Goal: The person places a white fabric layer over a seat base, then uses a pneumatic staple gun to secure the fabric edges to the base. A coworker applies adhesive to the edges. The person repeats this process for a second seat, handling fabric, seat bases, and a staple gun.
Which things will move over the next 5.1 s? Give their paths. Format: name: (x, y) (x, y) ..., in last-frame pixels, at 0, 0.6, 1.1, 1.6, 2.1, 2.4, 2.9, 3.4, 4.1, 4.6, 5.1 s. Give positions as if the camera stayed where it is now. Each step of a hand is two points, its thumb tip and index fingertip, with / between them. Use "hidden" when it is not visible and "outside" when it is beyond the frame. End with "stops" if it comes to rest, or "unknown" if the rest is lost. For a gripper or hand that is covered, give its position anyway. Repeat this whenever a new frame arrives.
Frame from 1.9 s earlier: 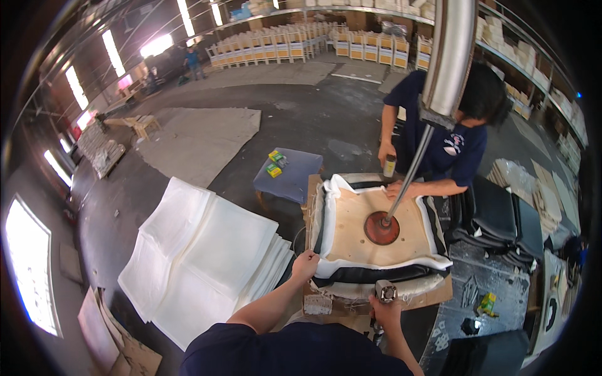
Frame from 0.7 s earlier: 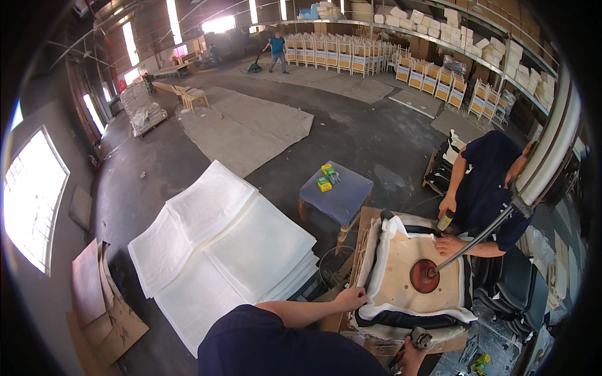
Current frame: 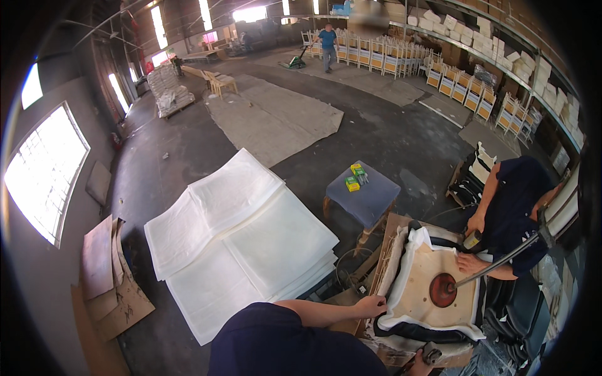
grey pneumatic staple gun: (430, 355) (430, 366) outside (412, 373) (418, 371) (419, 370) (424, 367) (434, 356) (438, 353) (433, 353) (432, 351)
plywood seat with white padding and black cover: (437, 290) (439, 297) (436, 295) (440, 297) (438, 298) (438, 298) (433, 298) (430, 299) (431, 300) (432, 298) (434, 295)
left hand: (392, 307)/(386, 307) (381, 315)/(393, 304) (388, 335)/(399, 329) (389, 319)/(392, 317) (409, 345)/(412, 340) (413, 346)/(424, 349) (416, 345)/(414, 343) (417, 347)/(417, 344) (417, 347)/(418, 345) (412, 343)/(413, 339) (393, 327)/(392, 323)
right hand: (419, 348)/(428, 347) (424, 359)/(426, 362) (395, 375)/outside (405, 367)/(405, 370) (413, 363)/(419, 364) (414, 363)/(419, 365) (418, 362)/(417, 364) (427, 352)/(423, 356) (430, 348)/(427, 353) (425, 347)/(422, 355) (424, 344)/(424, 351)

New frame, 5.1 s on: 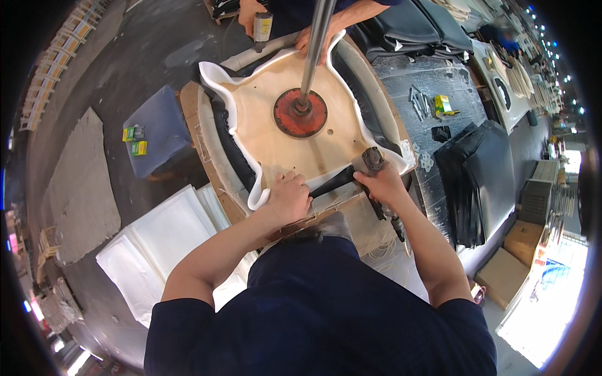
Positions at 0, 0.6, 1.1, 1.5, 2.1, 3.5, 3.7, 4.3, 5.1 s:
grey pneumatic staple gun: (370, 166) (374, 169) (346, 190) (339, 190) (339, 189) (371, 176) (369, 175) (366, 174) (359, 177)
left hand: (309, 201)/(303, 197) (310, 196)/(303, 197) (315, 189)/(308, 191) (315, 189)/(310, 190) (314, 187)/(309, 185) (345, 183)/(339, 178) (344, 180)/(339, 178) (343, 181)/(337, 176) (337, 180)/(330, 176)
right hand: (353, 176)/(363, 172) (357, 179)/(366, 173) (329, 200)/(333, 198) (323, 198)/(329, 201) (323, 199)/(330, 198) (355, 182)/(363, 183) (355, 185)/(362, 186) (351, 182)/(358, 183) (345, 189)/(352, 187)

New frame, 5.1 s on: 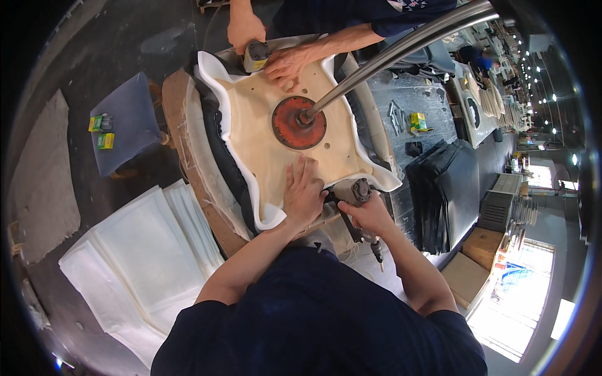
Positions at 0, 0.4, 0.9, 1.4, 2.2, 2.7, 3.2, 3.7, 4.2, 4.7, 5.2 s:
grey pneumatic staple gun: (352, 194) (350, 190) (347, 192) (345, 198) (341, 198) (339, 200) (338, 195) (370, 235) (397, 214) (393, 175) (394, 170)
plywood seat with white padding and black cover: (292, 134) (293, 135) (294, 135) (293, 135) (293, 136) (294, 131) (296, 134) (293, 138) (305, 139) (299, 135) (296, 133)
left hand: (326, 194)/(319, 189) (324, 197)/(317, 188) (322, 194)/(317, 189) (317, 194)/(316, 192) (315, 198)/(305, 166) (311, 200)/(305, 164) (310, 200)/(305, 166) (323, 219)/(324, 196) (319, 218)/(322, 189) (324, 216)/(321, 189) (326, 216)/(324, 189)
right hand: (338, 205)/(343, 203) (337, 201)/(343, 200) (332, 202)/(338, 200) (330, 208)/(336, 208) (325, 210)/(330, 209) (323, 211)/(328, 214) (320, 207)/(325, 210) (360, 239)/(372, 227) (395, 212)/(397, 212) (391, 170)/(391, 168) (395, 160)/(394, 160)

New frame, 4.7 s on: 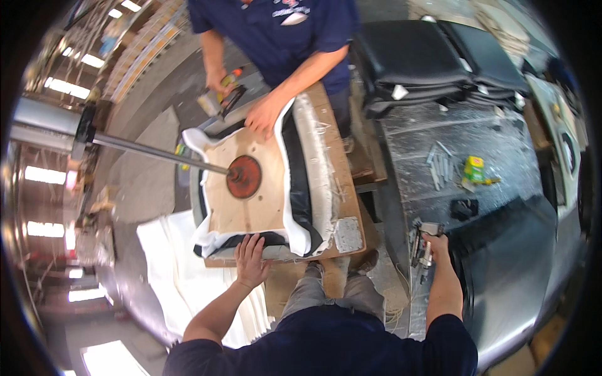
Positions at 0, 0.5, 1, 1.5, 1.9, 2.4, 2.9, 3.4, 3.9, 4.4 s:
grey pneumatic staple gun: (426, 240) (435, 233) (404, 247) (331, 273) hidden hidden hidden hidden hidden hidden
plywood seat with white padding and black cover: (252, 186) (253, 185) (245, 192) (237, 186) (241, 184) (232, 187) (235, 187) stops
left hand: (271, 260)/(263, 235) (276, 261)/(268, 236) (281, 265)/(274, 244) (259, 252)/(256, 232) (261, 253)/(261, 233) (257, 252)/(255, 232) (258, 255)/(257, 236) (254, 252)/(252, 235) (251, 247)/(250, 235) (247, 245)/(245, 236)
right hand: (421, 233)/(424, 231) (437, 220)/(439, 220) (361, 165)/(367, 152) (249, 153)/(271, 135) (222, 171)/(238, 146) (230, 173)/(236, 145) (230, 172)/(239, 144) (229, 172)/(234, 145) (240, 176)/(244, 160) (248, 162)/(263, 162)

